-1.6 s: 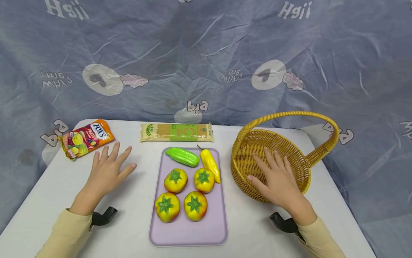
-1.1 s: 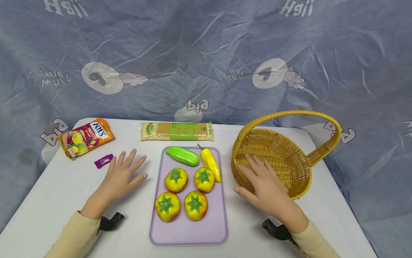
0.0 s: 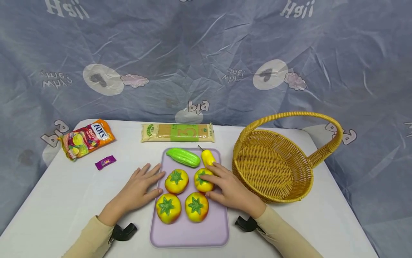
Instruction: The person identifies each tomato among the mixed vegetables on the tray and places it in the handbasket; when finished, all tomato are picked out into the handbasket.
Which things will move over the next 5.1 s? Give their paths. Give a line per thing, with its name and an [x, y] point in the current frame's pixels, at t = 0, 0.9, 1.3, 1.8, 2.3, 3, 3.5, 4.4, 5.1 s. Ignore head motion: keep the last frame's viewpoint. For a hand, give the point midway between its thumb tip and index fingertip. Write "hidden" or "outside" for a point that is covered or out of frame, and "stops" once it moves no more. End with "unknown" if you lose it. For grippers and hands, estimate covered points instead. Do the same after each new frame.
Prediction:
yellow tomato with green top: [204, 181] [202, 180] [202, 180] [204, 178] [204, 178] [212, 178] [231, 172] [248, 160] [251, 159]
right hand: [208, 186] [206, 188] [206, 188] [208, 186] [208, 186] [217, 186] [236, 180] [256, 166] [256, 161]

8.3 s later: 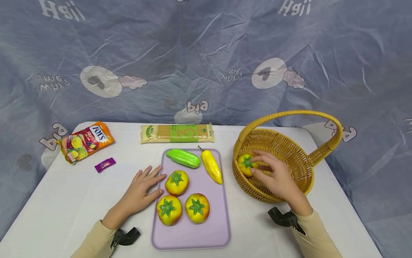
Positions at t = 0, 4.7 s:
right hand: [256, 166] [204, 217]

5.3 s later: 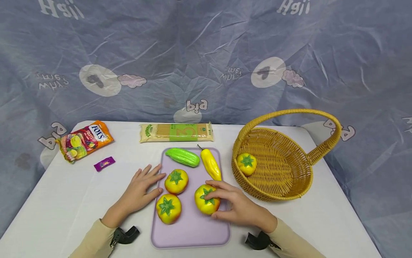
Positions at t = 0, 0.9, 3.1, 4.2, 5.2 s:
yellow tomato with green top: [207, 199] [258, 163] [266, 161] stops
right hand: [213, 209] [265, 171] [272, 165] [272, 162] [270, 161]

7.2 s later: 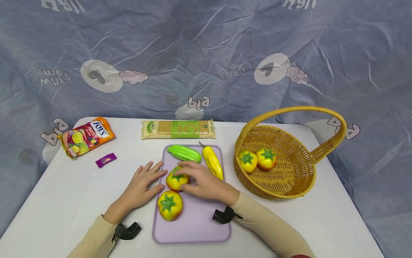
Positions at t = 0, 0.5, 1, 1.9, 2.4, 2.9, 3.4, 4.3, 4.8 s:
yellow tomato with green top: [178, 179] [177, 179] [177, 178] [178, 179] [177, 179] [178, 179] [180, 177] [212, 179] [250, 170]
right hand: [182, 182] [180, 182] [179, 182] [179, 182] [179, 183] [179, 183] [181, 181] [216, 186] [255, 176]

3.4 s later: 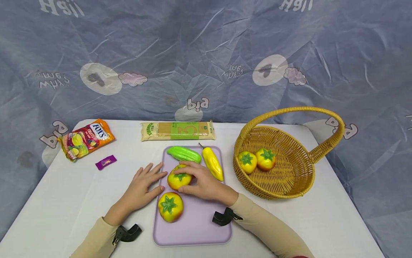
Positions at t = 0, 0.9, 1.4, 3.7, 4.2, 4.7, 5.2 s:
yellow tomato with green top: [180, 178] [212, 179] [250, 170] [256, 174] stops
right hand: [181, 182] [216, 186] [254, 176] [263, 179] [264, 178] [264, 175] [264, 174]

